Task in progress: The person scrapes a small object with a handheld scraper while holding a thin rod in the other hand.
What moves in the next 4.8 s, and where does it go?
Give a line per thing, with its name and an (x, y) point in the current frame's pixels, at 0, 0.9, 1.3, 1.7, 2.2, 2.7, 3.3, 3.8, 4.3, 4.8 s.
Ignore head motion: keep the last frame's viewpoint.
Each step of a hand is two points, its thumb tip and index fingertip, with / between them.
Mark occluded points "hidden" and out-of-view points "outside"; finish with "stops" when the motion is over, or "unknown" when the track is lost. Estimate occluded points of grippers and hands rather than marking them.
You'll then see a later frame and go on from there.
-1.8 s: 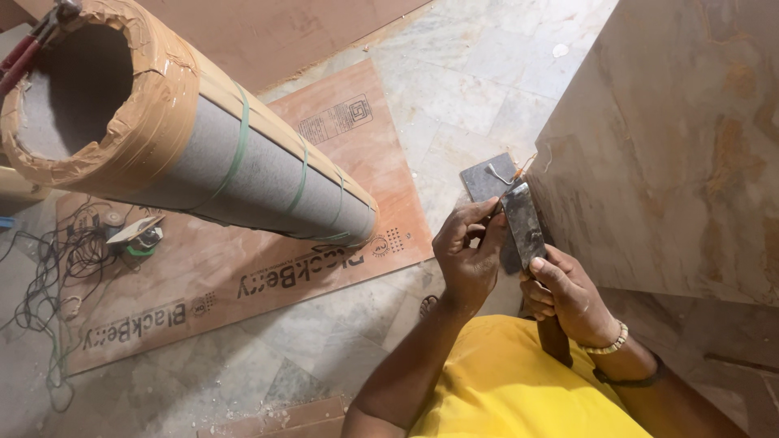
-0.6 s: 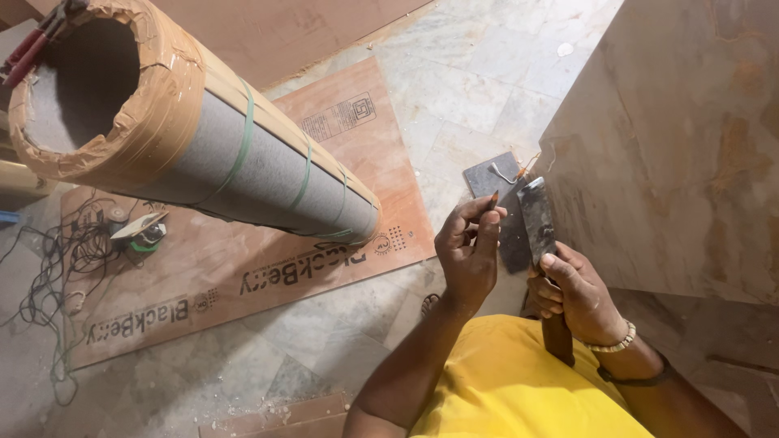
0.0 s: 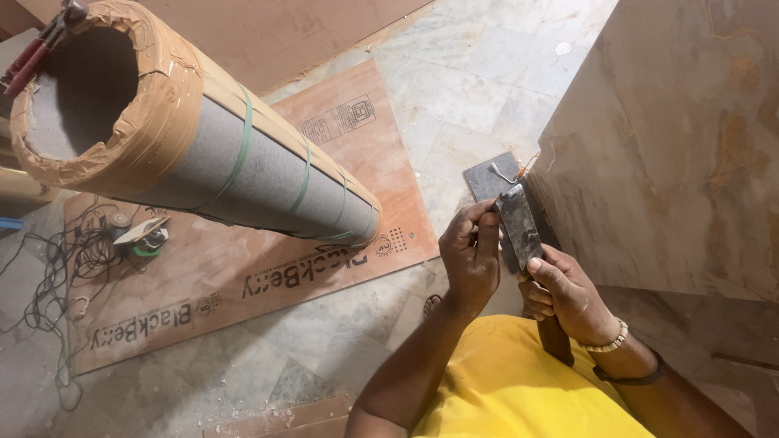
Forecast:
wide chisel with wooden handle: (528, 251) (534, 250) (532, 252) (560, 240) (559, 242) (539, 249) (529, 250) stops
thin dark pencil: (494, 213) (501, 220) (501, 219) (501, 233) (504, 248) (497, 219) (497, 209) (498, 205) (502, 221) (498, 208)
right hand: (534, 261)/(525, 275) (538, 262)/(528, 274) (539, 262)/(530, 275) (555, 249)/(548, 255) (547, 251)/(542, 247) (538, 261)/(533, 266) (528, 264)/(529, 274) stops

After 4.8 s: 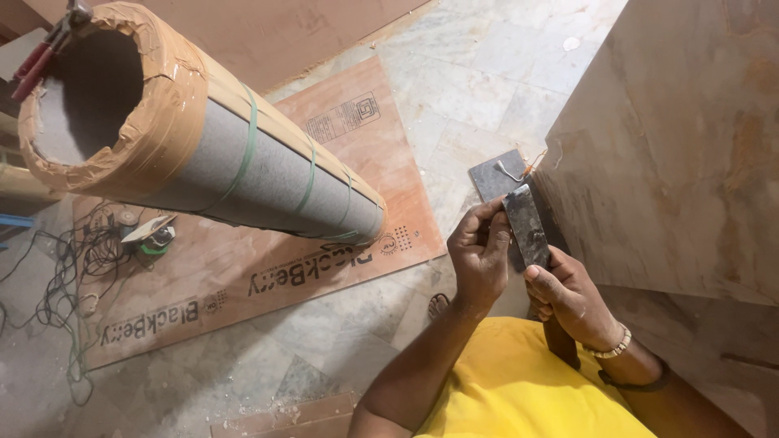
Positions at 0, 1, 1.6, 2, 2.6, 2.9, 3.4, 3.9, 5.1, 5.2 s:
wide chisel with wooden handle: (534, 254) (532, 254) (534, 254) (541, 245) (537, 249) (544, 243) stops
thin dark pencil: (502, 211) (496, 204) (499, 205) (509, 216) (503, 203) (511, 215) stops
left hand: (504, 217)/(506, 202) (501, 213)/(501, 195) (505, 212)/(501, 196) (513, 222)/(510, 206) (510, 211)/(503, 194) (519, 218)/(511, 204) (517, 217)/(506, 203) (515, 213)/(505, 201) (522, 224)/(514, 210) (520, 221)/(512, 206)
right hand: (533, 270)/(530, 276) (531, 270)/(530, 277) (532, 269)/(531, 275) (538, 258)/(538, 266) (535, 262)/(533, 269) (540, 260)/(539, 266) (539, 261)/(537, 266) (541, 262)/(539, 269) stops

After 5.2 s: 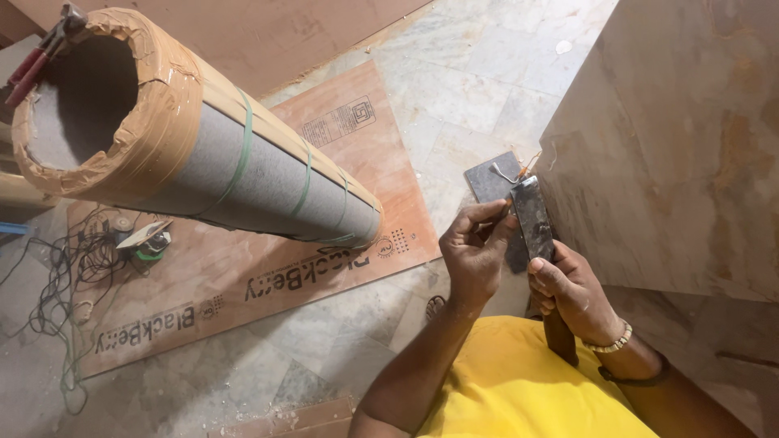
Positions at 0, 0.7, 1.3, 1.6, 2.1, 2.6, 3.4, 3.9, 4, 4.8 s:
wide chisel with wooden handle: (539, 247) (543, 243) (538, 245) (538, 245) (538, 248) (561, 240) (565, 256) (578, 245) (589, 235) (577, 258)
thin dark pencil: (503, 217) (505, 208) (504, 208) (504, 207) (505, 213) (497, 247) (490, 241) (493, 236) (503, 256) (524, 263)
left hand: (511, 221)/(504, 206) (512, 213)/(508, 196) (507, 211)/(510, 198) (509, 212)/(511, 199) (510, 216)/(511, 202) (493, 219)/(500, 203) (497, 226)/(490, 199) (504, 232)/(509, 200) (502, 234)/(507, 202) (539, 251)/(547, 206)
right hand: (538, 262)/(536, 268) (541, 257)/(539, 263) (536, 259)/(534, 265) (536, 259)/(535, 266) (537, 263)/(536, 271) (557, 252)/(554, 259) (563, 268)/(558, 271) (596, 248)/(568, 248) (597, 244)/(579, 227) (589, 265)/(567, 275)

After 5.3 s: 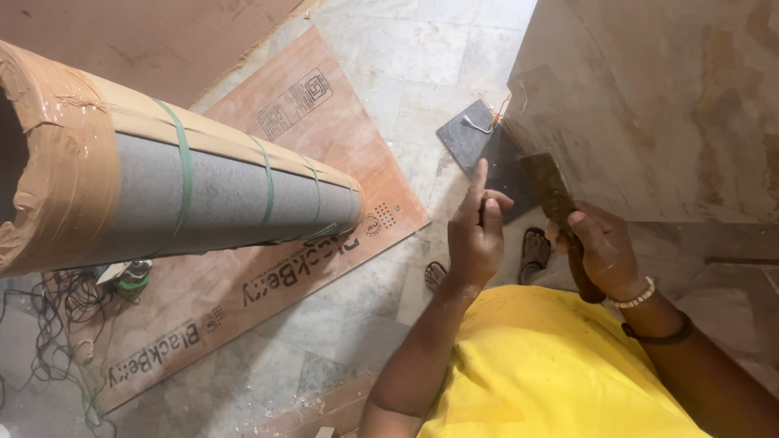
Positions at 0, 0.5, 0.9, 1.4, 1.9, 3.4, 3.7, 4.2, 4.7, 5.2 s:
wide chisel with wooden handle: (562, 212) (558, 222) (543, 230) (534, 237) (533, 235) (534, 236) (526, 243) (531, 242) (537, 234) (532, 235)
thin dark pencil: (483, 219) (488, 234) (492, 206) (488, 203) (486, 202) (491, 209) (484, 214) (488, 212) (493, 207) (490, 199)
left hand: (492, 200)/(483, 163) (486, 199)/(490, 171) (493, 199)/(489, 174) (494, 202)/(493, 183) (492, 202)/(493, 185) (489, 205)/(502, 197) (480, 200)/(492, 188) (482, 199)/(496, 188) (492, 203)/(507, 199) (484, 194)/(493, 182)
right hand: (574, 214)/(552, 230) (571, 220)/(549, 239) (561, 226)/(536, 245) (552, 230)/(525, 250) (551, 228)/(525, 249) (552, 230)/(521, 247) (544, 238)/(519, 256) (549, 236)/(527, 259) (555, 227)/(524, 243) (549, 228)/(527, 251)

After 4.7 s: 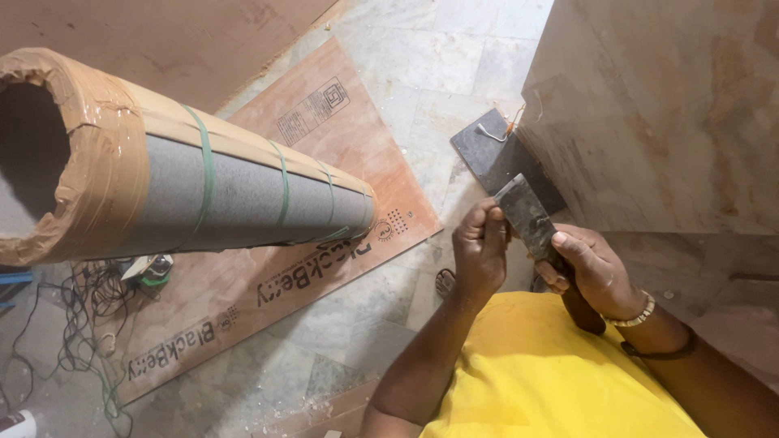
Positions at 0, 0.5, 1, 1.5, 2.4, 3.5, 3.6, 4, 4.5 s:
wide chisel with wooden handle: (543, 241) (538, 242) (554, 229) (547, 235) (539, 249) (548, 252) (544, 253) (544, 248) (543, 245)
left hand: (499, 209)/(513, 206) (491, 200)/(500, 189) (501, 204)/(503, 192) (509, 205)/(503, 193) (506, 212)/(492, 204) (504, 226)/(509, 216) (498, 222)/(505, 213) stops
right hand: (560, 235)/(529, 250) (555, 236)/(533, 259) (576, 223)/(546, 241) (564, 231)/(538, 254) (558, 245)/(534, 267) (569, 248)/(537, 262) (563, 249)/(538, 269) (562, 246)/(536, 265) (563, 242)/(532, 258)

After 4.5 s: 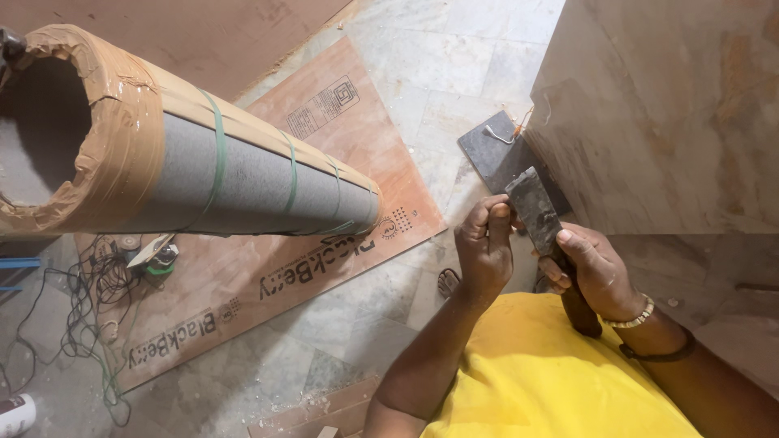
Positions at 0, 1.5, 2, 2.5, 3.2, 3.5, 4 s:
wide chisel with wooden handle: (545, 235) (571, 203) (514, 211) (464, 214) (457, 177) (441, 115) (416, 7)
thin dark pencil: (508, 213) (454, 235) (459, 235) (404, 242) (391, 193) (394, 109) outside
left hand: (501, 205)/(512, 200) (444, 202)/(442, 185) (449, 194)/(456, 167) (398, 202)/(411, 176) (388, 166)/(394, 151) (387, 83)/(396, 69) outside
right hand: (565, 231)/(534, 247) (569, 207)/(562, 209) (517, 227)/(513, 192) (467, 235)/(467, 200) (466, 170)/(453, 194) (450, 104)/(438, 133) outside/(411, 24)

